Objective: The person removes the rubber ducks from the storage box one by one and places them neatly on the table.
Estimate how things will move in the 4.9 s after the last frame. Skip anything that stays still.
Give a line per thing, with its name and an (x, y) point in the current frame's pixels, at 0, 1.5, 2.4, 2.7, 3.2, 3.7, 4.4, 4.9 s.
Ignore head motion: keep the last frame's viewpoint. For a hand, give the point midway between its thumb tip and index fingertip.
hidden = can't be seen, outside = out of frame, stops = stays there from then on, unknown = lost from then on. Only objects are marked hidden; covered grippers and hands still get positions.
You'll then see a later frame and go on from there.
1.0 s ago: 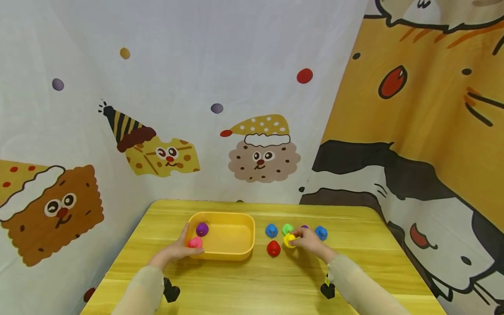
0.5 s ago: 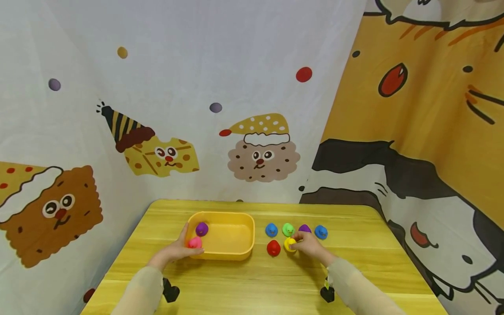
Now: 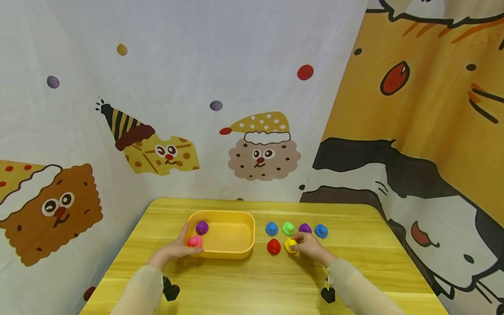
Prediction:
pink rubber duck: (195, 242) (195, 242) (195, 242) (195, 242) (194, 242) (197, 243) (209, 244) (210, 244)
right hand: (292, 247) (246, 221) (202, 235) (198, 239) (196, 243) (198, 245) (211, 245) (211, 244)

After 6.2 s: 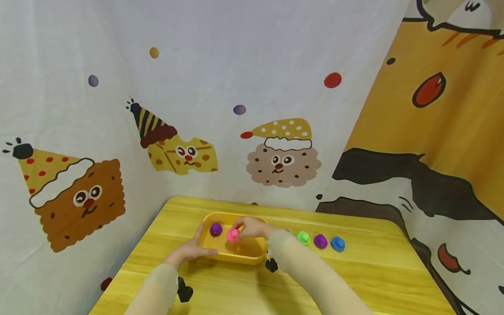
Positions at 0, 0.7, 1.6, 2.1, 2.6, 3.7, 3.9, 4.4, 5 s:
pink rubber duck: (233, 235) (240, 236) (259, 235) (269, 233) (287, 232) (323, 250) (325, 253) (325, 260) (325, 261)
right hand: (235, 238) (241, 238) (260, 236) (271, 235) (290, 235) (325, 252) (327, 255) (326, 261) (327, 262)

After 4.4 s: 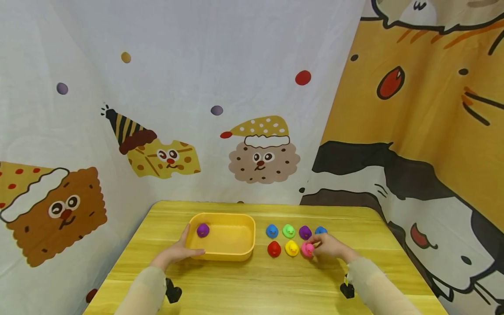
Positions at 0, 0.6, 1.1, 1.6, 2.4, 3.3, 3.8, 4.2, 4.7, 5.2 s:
right hand: (310, 251) (311, 252) (311, 250) (297, 235) (255, 221) (217, 219) (205, 231) (203, 233) (204, 236) (204, 237)

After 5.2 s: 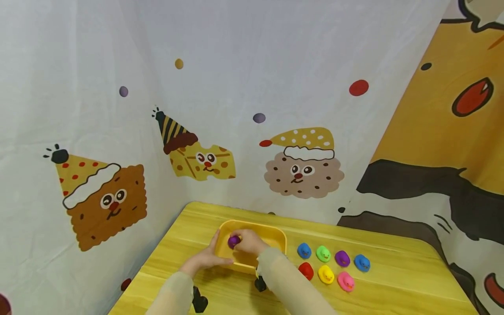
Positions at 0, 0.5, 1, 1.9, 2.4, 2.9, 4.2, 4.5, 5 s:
purple rubber duck: (234, 242) (239, 243) (241, 245) (250, 237) (258, 236) (269, 236) (294, 234) (303, 234) (320, 236)
right hand: (233, 245) (238, 247) (240, 247) (250, 241) (259, 240) (269, 240) (293, 237) (302, 238) (320, 239)

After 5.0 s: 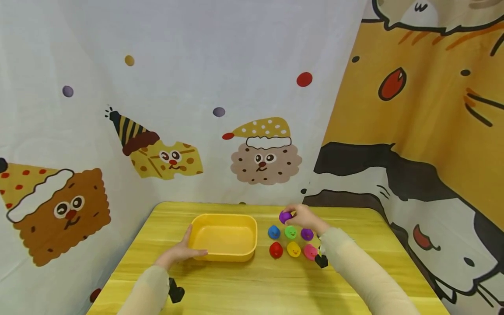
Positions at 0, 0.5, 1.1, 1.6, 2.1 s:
purple rubber duck: (285, 217) (303, 222) (319, 233) (326, 243) (328, 250)
right hand: (286, 220) (303, 225) (320, 237) (327, 246) (329, 253)

